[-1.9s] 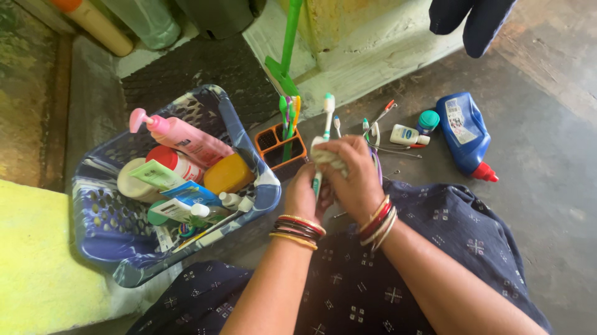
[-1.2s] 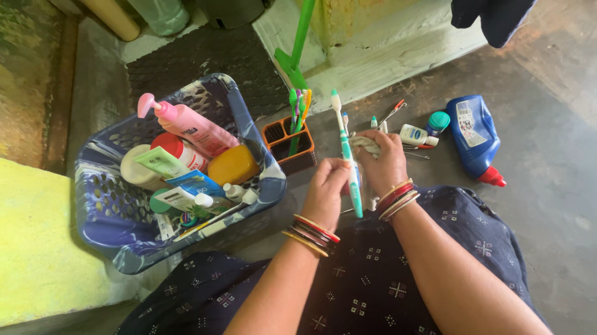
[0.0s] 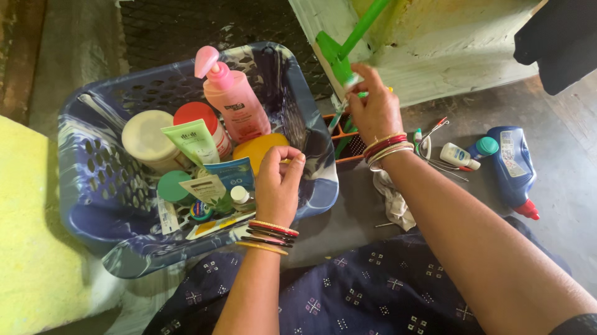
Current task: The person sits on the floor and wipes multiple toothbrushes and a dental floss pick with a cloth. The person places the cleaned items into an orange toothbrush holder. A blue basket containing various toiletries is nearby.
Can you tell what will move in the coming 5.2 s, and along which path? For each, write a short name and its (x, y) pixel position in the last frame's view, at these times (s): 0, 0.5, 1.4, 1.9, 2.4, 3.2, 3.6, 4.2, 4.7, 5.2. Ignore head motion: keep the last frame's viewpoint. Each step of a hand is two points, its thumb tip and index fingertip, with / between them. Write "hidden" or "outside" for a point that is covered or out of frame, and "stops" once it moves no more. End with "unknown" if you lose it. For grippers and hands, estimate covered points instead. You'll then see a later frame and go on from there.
off-white cloth: (395, 200) (395, 200) (395, 200) (395, 200) (381, 202) (346, 206) (340, 233) (406, 207) (502, 119) (405, 184)
blue and white toothbrush: (397, 139) (397, 139) (410, 133) (442, 131) (383, 165) (349, 189) (306, 128) (391, 161) (428, 211) (393, 205)
left hand: (301, 158)/(297, 158) (318, 170)/(315, 173) (407, 166)/(391, 142) (427, 169)/(411, 148) (363, 188)/(373, 195) (289, 183)/(339, 184) (311, 171)/(327, 153) (365, 189)/(382, 187) (396, 210)/(413, 221) (370, 201)/(384, 217)
right hand: (351, 96)/(355, 65) (434, 112)/(439, 91) (398, 156)/(398, 143) (444, 137)/(439, 121) (356, 202)/(349, 184) (351, 223)/(346, 192) (342, 247)/(332, 215) (408, 199)/(417, 158) (501, 128)/(519, 80) (428, 184)/(429, 144)

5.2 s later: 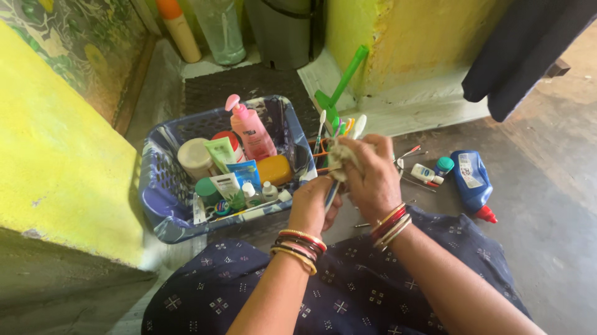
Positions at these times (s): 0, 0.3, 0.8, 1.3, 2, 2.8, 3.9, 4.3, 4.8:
off-white cloth: (340, 158) (316, 184) (313, 181) (319, 180) (288, 209) (276, 213) (349, 207) (353, 214) (341, 204)
blue and white toothbrush: (340, 177) (321, 163) (303, 149) (307, 151) (293, 179) (285, 175) (316, 180) (338, 186) (351, 188)
left hand: (329, 179)/(339, 191) (298, 168)/(319, 170) (295, 162)/(316, 155) (300, 164)/(320, 151) (290, 192)/(295, 183) (282, 188)/(283, 185) (313, 192)/(313, 195) (334, 206)/(331, 202) (331, 215)/(330, 202)
right hand: (354, 159)/(347, 134) (325, 189)/(314, 164) (321, 186)/(312, 163) (328, 180)/(315, 155) (299, 223)/(285, 205) (278, 214)/(278, 204) (362, 199)/(359, 183) (346, 219)/(341, 205) (353, 177)/(341, 179)

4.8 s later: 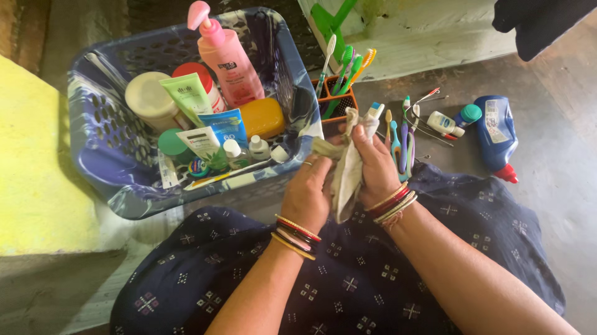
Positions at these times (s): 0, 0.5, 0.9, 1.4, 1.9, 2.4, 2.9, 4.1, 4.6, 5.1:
off-white cloth: (345, 166) (344, 152) (351, 139) (300, 157) (342, 210) (271, 160) (291, 171) (361, 175) stops
blue and white toothbrush: (359, 144) (355, 129) (345, 117) (291, 165) (340, 218) (254, 167) (258, 172) (368, 27) (326, 64) (315, 68)
left hand: (330, 177)/(331, 162) (336, 178)/(342, 172) (326, 170)/(344, 177) (285, 145)/(284, 155) (313, 165)/(300, 183) (223, 140)/(233, 148) (201, 143)/(214, 157) (319, 76)/(306, 53) (314, 80)/(313, 76) (305, 83)/(307, 82)
right hand: (363, 130)/(345, 131) (365, 92)/(343, 116) (358, 82)/(336, 106) (287, 180)/(303, 165) (301, 196)/(308, 193) (270, 183)/(285, 165) (280, 200)/(305, 178) (381, 24)/outside (336, 69)/(327, 32) (413, 89)/(407, 76)

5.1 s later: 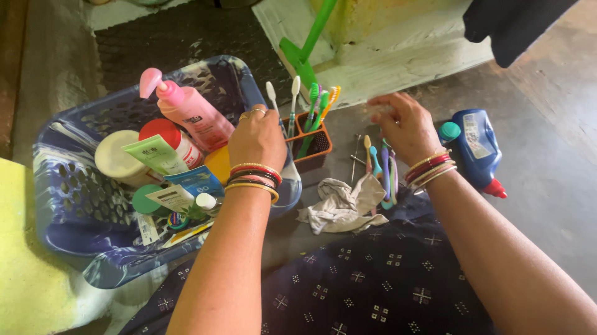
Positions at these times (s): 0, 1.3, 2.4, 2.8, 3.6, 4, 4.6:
off-white cloth: (343, 205) (343, 205) (321, 212) (328, 207) (291, 248) (288, 240) (286, 248)
green and purple toothbrush: (385, 167) (375, 160) (278, 169) (270, 182) (294, 246) (277, 256) (260, 223)
left hand: (270, 125)/(273, 123) (272, 132)/(271, 126) (266, 146)/(254, 147) (258, 158)/(247, 156) (241, 191)/(252, 209) (253, 195)/(255, 190) (233, 188)/(235, 188)
right hand: (380, 117)/(372, 104) (371, 165)/(380, 169) (323, 238)/(295, 208) (334, 205)/(316, 191) (258, 209)/(259, 215) (270, 197)/(268, 199) (257, 230)/(269, 212)

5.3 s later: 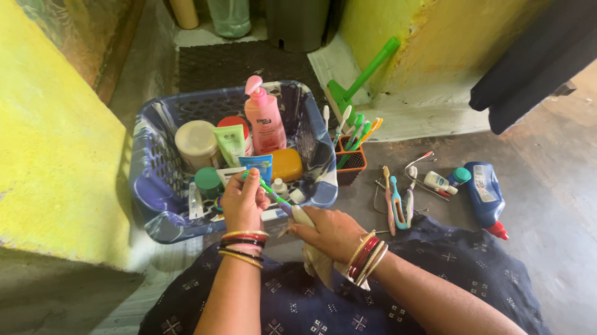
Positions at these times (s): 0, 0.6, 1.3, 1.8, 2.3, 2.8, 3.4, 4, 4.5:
off-white cloth: (317, 249) (317, 264) (349, 199) (328, 217) (322, 228) (329, 235) (378, 240) (382, 214) (383, 213)
green and purple toothbrush: (282, 202) (204, 184) (328, 211) (325, 193) (313, 199) (284, 191) (227, 169) (338, 132) (329, 121)
left hand: (256, 169)/(261, 173) (200, 163)/(216, 172) (335, 215)/(333, 201) (323, 210)/(321, 196) (293, 183)/(293, 183) (263, 171)/(264, 173) (185, 152)/(188, 154) (349, 103)/(340, 102) (339, 90)/(329, 93)
right hand: (296, 226)/(302, 219) (302, 239)/(313, 228) (355, 163)/(358, 165) (321, 185)/(317, 181) (304, 215)/(309, 206) (307, 214)/(318, 215) (372, 213)/(370, 207) (395, 176)/(391, 186) (400, 173)/(394, 182)

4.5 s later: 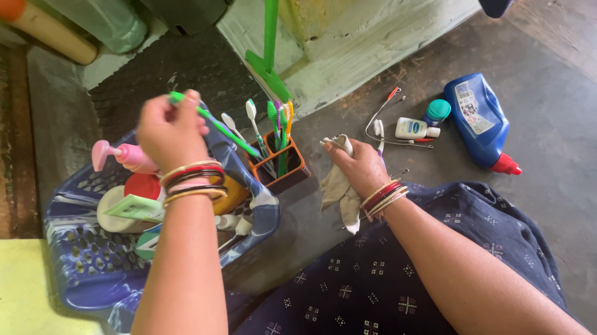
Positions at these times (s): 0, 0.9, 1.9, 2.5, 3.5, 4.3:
off-white cloth: (340, 188) (382, 196) (378, 180) (376, 182) (365, 206) (334, 260)
green and purple toothbrush: (217, 125) (239, 133) stops
white and purple toothbrush: (381, 138) (375, 140) (377, 149) (377, 151) (352, 182) (290, 217)
metal tongue cleaner with red tips: (381, 113) (381, 113) (358, 115) (360, 133) (323, 171) hidden
left hand: (191, 93)/(185, 101) (302, 179)/(296, 173) (309, 213)/(305, 207) (288, 222)/(285, 217) (297, 221)/(293, 217) (274, 214)/(268, 208)
right hand: (328, 147)/(334, 153) (365, 152)/(379, 153) (373, 138)/(367, 139) (373, 141)/(366, 144) (339, 191)/(347, 194) (301, 260)/(308, 242)

